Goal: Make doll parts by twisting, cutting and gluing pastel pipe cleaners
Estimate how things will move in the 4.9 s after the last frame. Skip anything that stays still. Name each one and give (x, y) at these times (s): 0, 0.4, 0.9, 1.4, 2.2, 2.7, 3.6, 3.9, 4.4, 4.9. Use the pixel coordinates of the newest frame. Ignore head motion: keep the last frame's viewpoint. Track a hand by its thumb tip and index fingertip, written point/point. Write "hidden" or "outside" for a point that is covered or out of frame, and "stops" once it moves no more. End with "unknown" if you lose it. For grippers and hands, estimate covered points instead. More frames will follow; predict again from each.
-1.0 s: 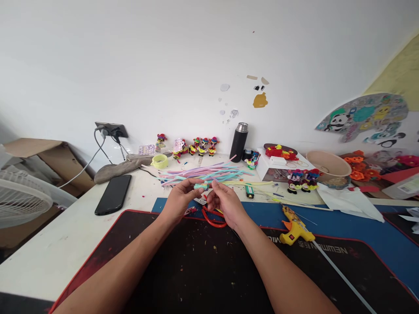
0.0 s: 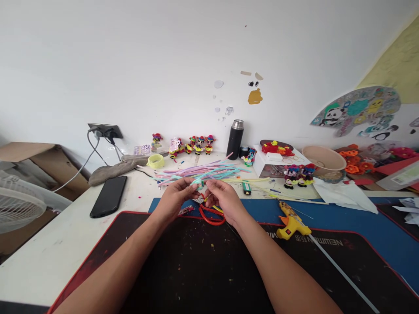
small mint-green twisted pipe cleaner piece: (198, 182) (200, 184) (201, 185) (201, 185) (208, 197) (215, 204) (195, 183) (188, 179) (184, 177) (177, 172)
scissors with red and yellow handles: (209, 210) (209, 210) (209, 210) (209, 210) (209, 210) (209, 210) (209, 210) (209, 210) (203, 207) (214, 199)
left hand: (199, 185)/(196, 183) (201, 187)/(199, 179) (200, 186)/(199, 184) (200, 185)/(199, 184) (212, 199)/(212, 195) (221, 206)/(220, 202) (199, 184)/(197, 181) (190, 178)/(190, 176) (186, 176)/(188, 175) (175, 171)/(178, 171)
right hand: (206, 180)/(204, 185) (205, 183)/(205, 188) (205, 181)/(205, 189) (205, 182)/(206, 188) (219, 170)/(209, 179) (223, 170)/(206, 180) (212, 175)/(206, 181) (202, 197)/(204, 194) (211, 212)/(206, 204) (218, 200)/(219, 192)

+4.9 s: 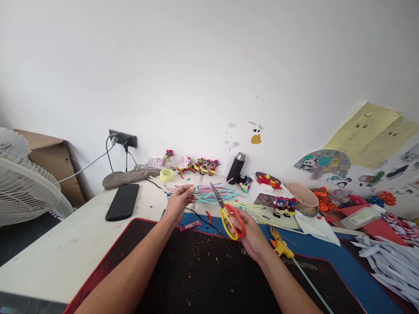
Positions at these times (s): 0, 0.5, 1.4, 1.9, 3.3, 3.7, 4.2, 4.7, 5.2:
small mint-green twisted pipe cleaner piece: (194, 188) (196, 190) (198, 192) (198, 193) (199, 198) stops
scissors with red and yellow handles: (227, 215) (227, 223) (217, 224) (208, 221) (208, 227) stops
left hand: (195, 188)/(193, 187) (196, 190)/(195, 189) (198, 190)/(195, 190) (199, 191)/(196, 192) (201, 193)/(196, 198) stops
right hand: (229, 216)/(226, 210) (231, 214)/(219, 217) (207, 216)/(207, 211) (200, 215)/(200, 208) (203, 224)/(200, 222) (205, 222)/(200, 223) (203, 226)/(200, 224) stops

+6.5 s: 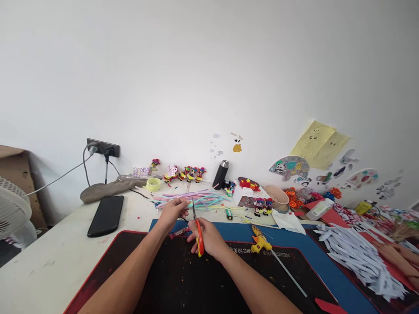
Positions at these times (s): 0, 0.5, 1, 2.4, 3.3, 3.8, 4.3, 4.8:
scissors with red and yellow handles: (198, 231) (198, 232) (199, 233) (212, 235) (209, 239) (208, 233) (201, 231) (201, 230)
left hand: (192, 201)/(188, 205) (194, 203)/(189, 206) (194, 204)/(190, 207) (189, 203)/(187, 196) (190, 205)/(187, 199) stops

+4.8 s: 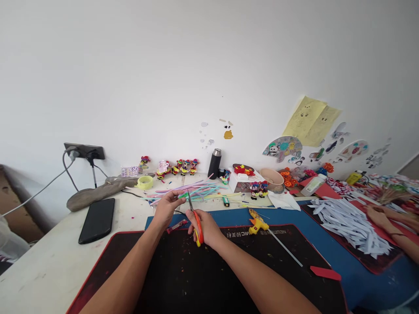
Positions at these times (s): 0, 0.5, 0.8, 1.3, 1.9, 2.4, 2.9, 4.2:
small mint-green twisted pipe cleaner piece: (183, 196) (185, 198) (185, 198) (183, 196) (183, 196) (182, 197) (188, 199) (192, 199)
scissors with red and yellow handles: (196, 222) (198, 224) (196, 225) (201, 221) (203, 219) (202, 225) (202, 230) (202, 230)
right hand: (186, 210)/(187, 220) (186, 214)/(190, 224) (185, 217)/(189, 226) (194, 209)/(191, 219) (191, 214)/(194, 218) (200, 224)/(201, 218) (195, 199)/(194, 200) (195, 198)/(194, 200)

